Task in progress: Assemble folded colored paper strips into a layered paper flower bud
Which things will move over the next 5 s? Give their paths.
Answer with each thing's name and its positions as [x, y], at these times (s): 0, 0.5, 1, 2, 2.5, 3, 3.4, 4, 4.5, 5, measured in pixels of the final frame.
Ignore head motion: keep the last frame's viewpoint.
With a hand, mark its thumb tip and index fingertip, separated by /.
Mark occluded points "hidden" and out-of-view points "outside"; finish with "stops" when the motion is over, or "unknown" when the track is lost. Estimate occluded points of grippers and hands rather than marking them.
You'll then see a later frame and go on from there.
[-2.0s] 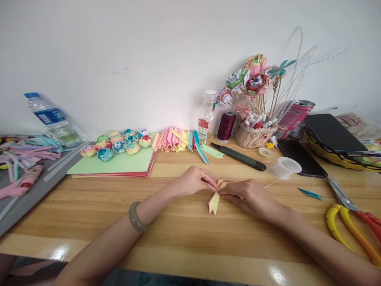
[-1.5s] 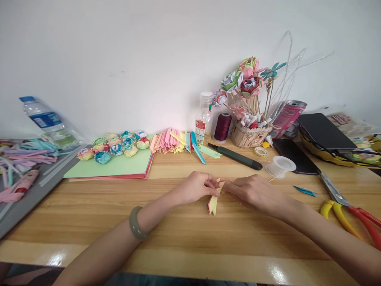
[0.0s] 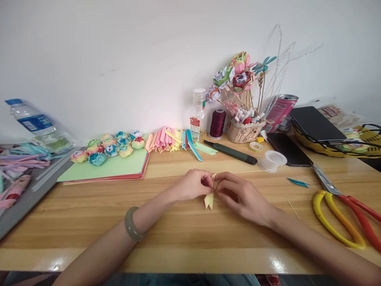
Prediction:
yellow and red folded paper strip bundle: [211, 191] [209, 193] [211, 193] [212, 192] [211, 186] [209, 185] stops
left hand: [212, 191]/[211, 189] [212, 185]/[212, 189] [213, 185]/[210, 190] [212, 183]/[213, 186] [210, 182]/[206, 182] [210, 179]/[206, 181] [205, 179]/[207, 183] [206, 188]/[209, 183] [196, 186]/[203, 182] [196, 185]/[201, 185]
right hand: [221, 191]/[216, 196] [216, 184]/[212, 188] [218, 184]/[213, 187] [216, 186]/[214, 189] [223, 186]/[218, 189] [218, 186]/[216, 189] [216, 188]/[214, 190] [220, 186]/[218, 189] stops

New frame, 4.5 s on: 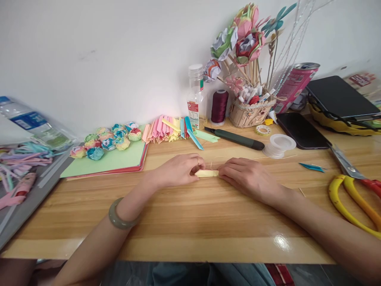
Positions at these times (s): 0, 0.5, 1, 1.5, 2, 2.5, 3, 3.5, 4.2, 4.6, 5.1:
yellow and red folded paper strip bundle: [210, 173] [210, 173] [210, 175] [215, 173] stops
left hand: [197, 176]/[204, 172] [197, 175]/[202, 175] [217, 169]/[215, 169] [209, 166]/[206, 170] [203, 165]/[204, 171] [211, 163]/[206, 168] [215, 166]/[213, 170] [220, 170]/[222, 169] [220, 169]/[221, 170] [217, 166]/[217, 163] [215, 173]/[216, 156]
right hand: [223, 175]/[222, 177] [224, 174]/[221, 178] [223, 176]/[221, 178] [226, 177]/[220, 178] [226, 179]/[211, 174] [227, 178]/[218, 178] [232, 171]/[230, 176] [230, 168]/[226, 169] [222, 170]/[219, 165] [219, 171]/[219, 174] [223, 173]/[214, 169]

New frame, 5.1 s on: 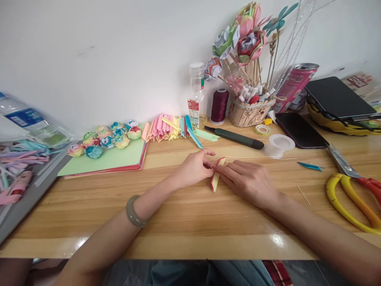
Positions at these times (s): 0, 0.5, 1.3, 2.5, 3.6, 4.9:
yellow and red folded paper strip bundle: [217, 173] [217, 173] [217, 174] [215, 175] [216, 175] [210, 164]
scissors with red and yellow handles: [353, 181] [353, 181] [353, 181] [353, 181] [331, 187] hidden
left hand: [216, 172]/[216, 155] [218, 169]/[215, 153] [217, 172]/[216, 156] [214, 171]/[216, 165] [217, 170]/[211, 169] [211, 161]/[201, 163]
right hand: [223, 172]/[214, 167] [224, 173]/[219, 172] [225, 172]/[220, 171] [219, 168]/[220, 176] [220, 167]/[220, 175] unknown

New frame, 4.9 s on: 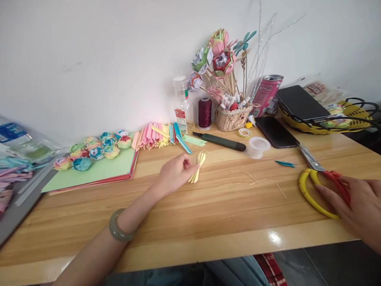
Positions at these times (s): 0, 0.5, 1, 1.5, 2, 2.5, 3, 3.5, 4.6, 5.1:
yellow and red folded paper strip bundle: [198, 168] [200, 160] [196, 154] [196, 156] [190, 155] [191, 153] [194, 155] [197, 156] [199, 168] [204, 169]
scissors with red and yellow handles: hidden hidden [271, 223] [233, 190] [237, 171] [240, 169] [249, 163] stops
left hand: [199, 165]/[190, 167] [200, 165]/[198, 163] [196, 154]/[196, 156] [196, 157]/[195, 160] [189, 151]/[195, 154] [190, 152]/[193, 148] [194, 155]/[197, 149] [193, 155]/[197, 146] [203, 167]/[203, 162] [210, 176]/[205, 165]

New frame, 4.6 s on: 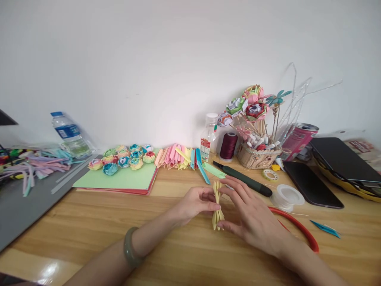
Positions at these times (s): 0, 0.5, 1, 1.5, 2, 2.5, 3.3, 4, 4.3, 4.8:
yellow and red folded paper strip bundle: [218, 206] [222, 209] [221, 208] [221, 203] [221, 205] [220, 205] [219, 204] [222, 207] [220, 194] [215, 185]
left hand: [224, 208]/[222, 200] [231, 220]/[224, 203] [228, 218]/[225, 194] [228, 213]/[218, 179] [227, 231]/[227, 183] [212, 208]/[220, 194] [212, 203]/[216, 205] [211, 204]/[215, 209] [213, 196]/[215, 197] [209, 180]/[216, 182]
right hand: [219, 219]/[217, 193] [230, 212]/[221, 201] [228, 204]/[221, 204] [227, 201]/[222, 203] [227, 206]/[227, 209] [229, 203]/[229, 209] [225, 204]/[219, 206] [227, 205]/[229, 218] [226, 198]/[222, 186] [228, 184]/[222, 183]

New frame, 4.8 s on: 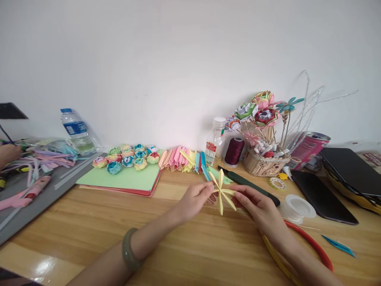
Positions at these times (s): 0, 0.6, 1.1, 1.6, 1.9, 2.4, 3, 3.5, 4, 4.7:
yellow and red folded paper strip bundle: [220, 191] [217, 200] [221, 207] [224, 210] [225, 207] [225, 206] [220, 205] [219, 207] [223, 200] [219, 212]
left hand: [215, 185]/[222, 188] [222, 197]/[219, 190] [229, 218]/[221, 185] [218, 208]/[226, 188] [222, 209]/[223, 201] [218, 206]/[221, 205] [220, 203]/[222, 193] [220, 206]/[221, 189] [221, 212]/[222, 189] [222, 209]/[222, 196]
right hand: [234, 191]/[228, 189] [230, 203]/[224, 186] [232, 207]/[227, 203] [229, 211]/[223, 207] [233, 210]/[231, 216] [231, 209]/[226, 210] [224, 205]/[220, 194] [229, 215]/[223, 194] [232, 206]/[224, 193] [225, 211]/[220, 211]

